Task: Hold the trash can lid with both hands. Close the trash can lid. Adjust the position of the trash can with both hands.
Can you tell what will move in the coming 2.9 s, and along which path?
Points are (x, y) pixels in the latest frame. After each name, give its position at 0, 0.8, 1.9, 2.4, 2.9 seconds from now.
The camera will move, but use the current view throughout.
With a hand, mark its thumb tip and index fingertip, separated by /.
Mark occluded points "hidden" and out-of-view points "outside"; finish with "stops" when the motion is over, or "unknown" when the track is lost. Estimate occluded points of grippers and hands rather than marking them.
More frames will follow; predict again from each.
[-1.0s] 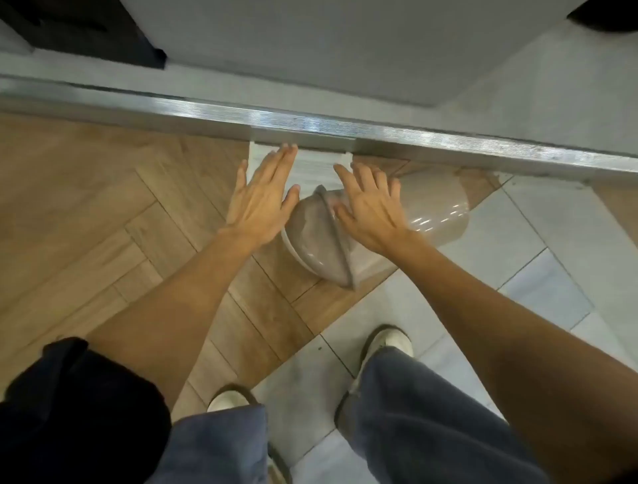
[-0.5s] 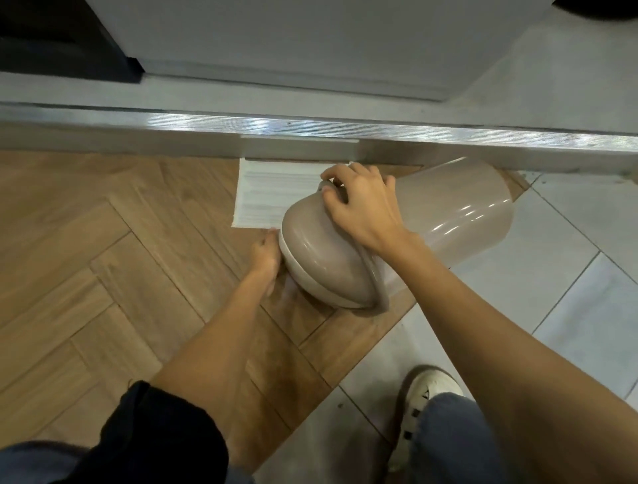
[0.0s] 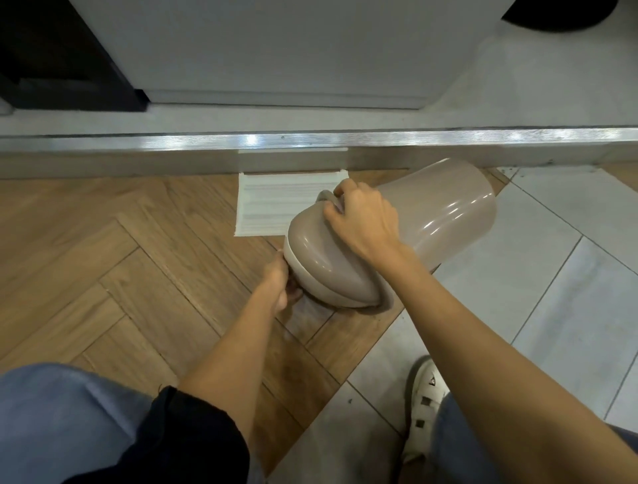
beige trash can with white swing lid: (389, 234) (378, 198) (360, 224) (338, 205) (309, 157)
left hand: (286, 252)/(301, 262) (291, 191)/(315, 219) (268, 193)/(280, 206) (282, 190)/(259, 185) (256, 123)/(254, 136)
right hand: (331, 194)/(341, 194) (441, 121)/(429, 131) (495, 177)/(447, 187) (423, 158)/(396, 171) (382, 96)/(375, 123)

